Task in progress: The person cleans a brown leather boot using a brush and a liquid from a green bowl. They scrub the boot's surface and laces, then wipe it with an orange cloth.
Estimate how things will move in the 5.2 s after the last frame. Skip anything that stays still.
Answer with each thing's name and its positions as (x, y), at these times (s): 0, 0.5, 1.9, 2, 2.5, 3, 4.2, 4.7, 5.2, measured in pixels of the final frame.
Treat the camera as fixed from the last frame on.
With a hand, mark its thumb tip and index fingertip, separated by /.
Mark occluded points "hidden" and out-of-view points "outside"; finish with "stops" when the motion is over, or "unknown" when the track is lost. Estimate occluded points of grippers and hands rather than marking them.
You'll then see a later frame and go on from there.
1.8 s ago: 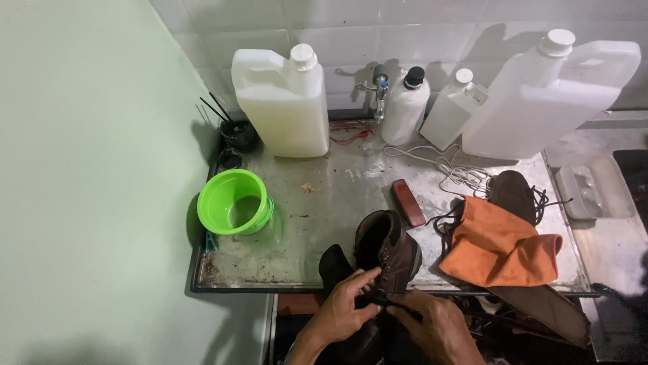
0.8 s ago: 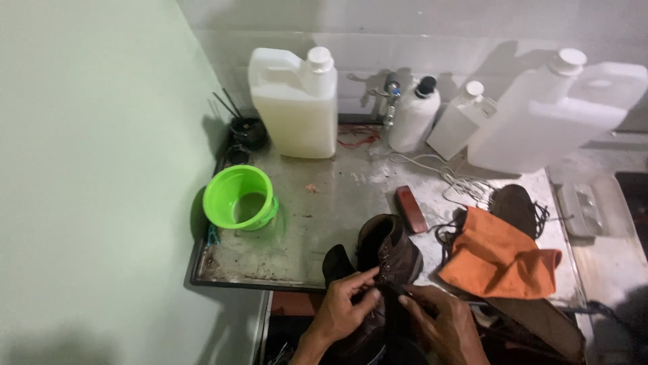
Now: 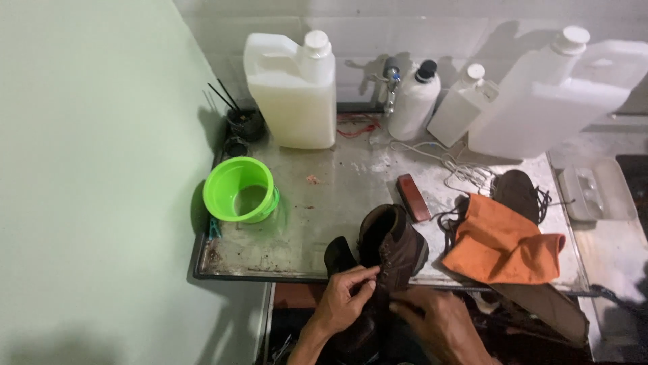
small black scrubbing brush: (399, 300) (400, 298) (404, 304) (406, 300) (408, 292) (392, 290) (388, 289) (403, 293) (396, 284)
left hand: (374, 282)/(382, 267) (376, 276)/(383, 261) (377, 288)/(388, 274) (380, 295)/(387, 272) (379, 297)/(384, 270) (365, 287)/(370, 271) (369, 295)/(374, 273) (372, 294)/(370, 268) (369, 295)/(367, 265)
right hand: (394, 306)/(391, 294) (397, 300)/(396, 290) (397, 309)/(398, 298) (398, 306)/(399, 295) (402, 298)/(403, 292) (380, 295)/(389, 293) (382, 295)/(389, 295) (394, 301)/(391, 277) (393, 297)/(387, 279)

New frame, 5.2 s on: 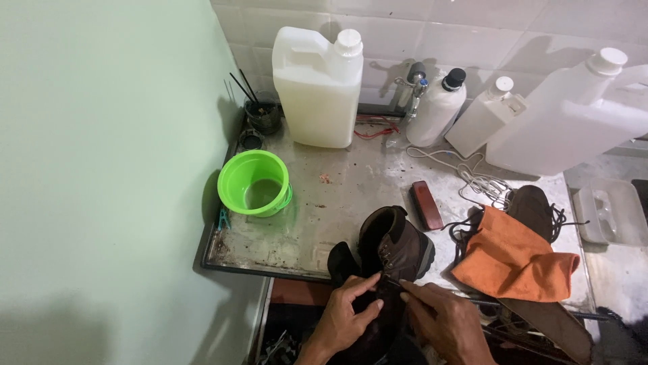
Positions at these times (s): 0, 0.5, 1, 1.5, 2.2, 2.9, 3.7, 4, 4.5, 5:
small black scrubbing brush: (407, 292) (408, 292) (410, 305) (410, 312) (404, 319) (406, 312) (407, 312) (409, 306) (417, 294) (397, 310)
left hand: (380, 301)/(379, 270) (381, 305)/(381, 270) (387, 315)/(388, 270) (387, 315)/(390, 272) (383, 319)/(390, 275) (383, 313)/(387, 271) (382, 309)/(386, 269) (384, 309)/(386, 268) (385, 309)/(386, 266) (389, 314)/(374, 255)
right hand: (404, 304)/(398, 286) (403, 302)/(399, 286) (404, 316)/(398, 300) (406, 317)/(401, 305) (399, 323)/(394, 310) (403, 316)/(400, 302) (403, 314)/(399, 304) (403, 313)/(400, 304) (407, 302)/(410, 294) (404, 319)/(394, 307)

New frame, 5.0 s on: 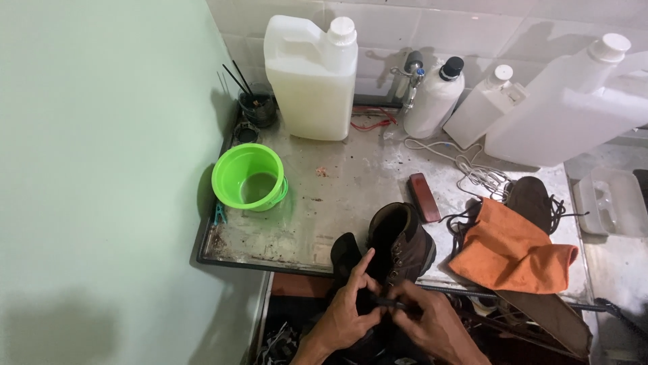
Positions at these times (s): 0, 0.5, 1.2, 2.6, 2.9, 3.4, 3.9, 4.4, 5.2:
brown leather boot: (393, 274) (392, 274) (392, 273) (393, 274) (390, 275) (390, 277) (398, 277) (407, 283) (406, 289)
small black scrubbing brush: (393, 303) (404, 304) (410, 294) (406, 306) (400, 309) (403, 307) (410, 311) (419, 313) (427, 312)
left hand: (384, 308)/(369, 249) (385, 304)/(379, 253) (385, 304)/(380, 255) (390, 327)/(384, 259) (387, 323)/(383, 256) (389, 325)/(390, 260) (396, 324)/(399, 262) (404, 326)/(411, 266) (403, 329)/(394, 309)
right hand: (399, 312)/(389, 300) (407, 308)/(400, 296) (407, 306)/(400, 296) (405, 310)/(402, 305) (400, 313)/(399, 304) (401, 318)/(400, 307) (410, 318)/(407, 310) (414, 320)/(412, 311) (422, 311)/(414, 307)

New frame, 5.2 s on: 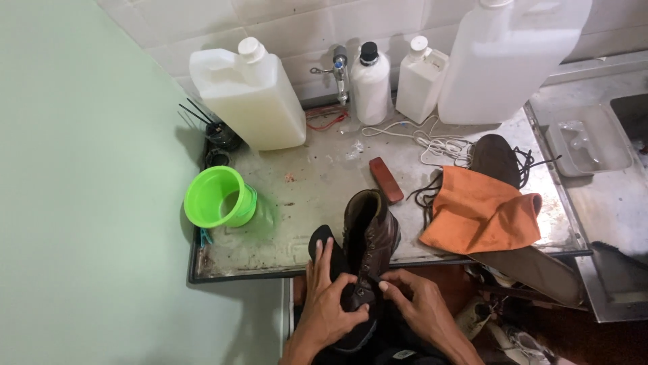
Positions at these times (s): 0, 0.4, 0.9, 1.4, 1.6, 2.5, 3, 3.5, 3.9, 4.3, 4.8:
small black scrubbing brush: (391, 285) (375, 307) (385, 301) (394, 297) (392, 296) (382, 305) (385, 299) (383, 304) (386, 291) (388, 287) (400, 285)
right hand: (383, 285)/(380, 283) (373, 306)/(373, 301) (383, 306)/(381, 301) (389, 305)/(385, 297) (389, 299)/(385, 294) (382, 308)/(378, 299) (382, 306)/(380, 300) (381, 305)/(379, 300) (381, 299)/(379, 293) (388, 291)/(386, 285) (381, 291)/(393, 287)

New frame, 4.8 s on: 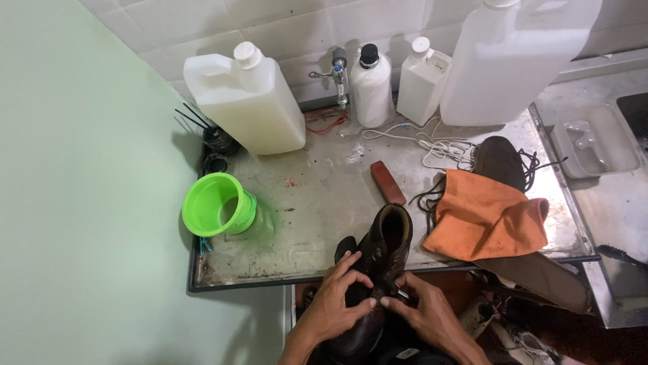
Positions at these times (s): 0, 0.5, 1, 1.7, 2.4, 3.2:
small black scrubbing brush: (403, 293) (402, 288) (416, 269) (413, 274) (416, 286) (399, 276)
left hand: (375, 305)/(370, 295) (387, 307)/(369, 298) (387, 296)/(379, 280) (387, 290)/(380, 292) (385, 281)/(383, 276) (371, 276)/(373, 271)
right hand: (383, 300)/(396, 295) (385, 292)/(393, 294) (403, 272)/(405, 283) (403, 284)/(395, 281) (412, 290)/(401, 282) (389, 282)/(391, 278)

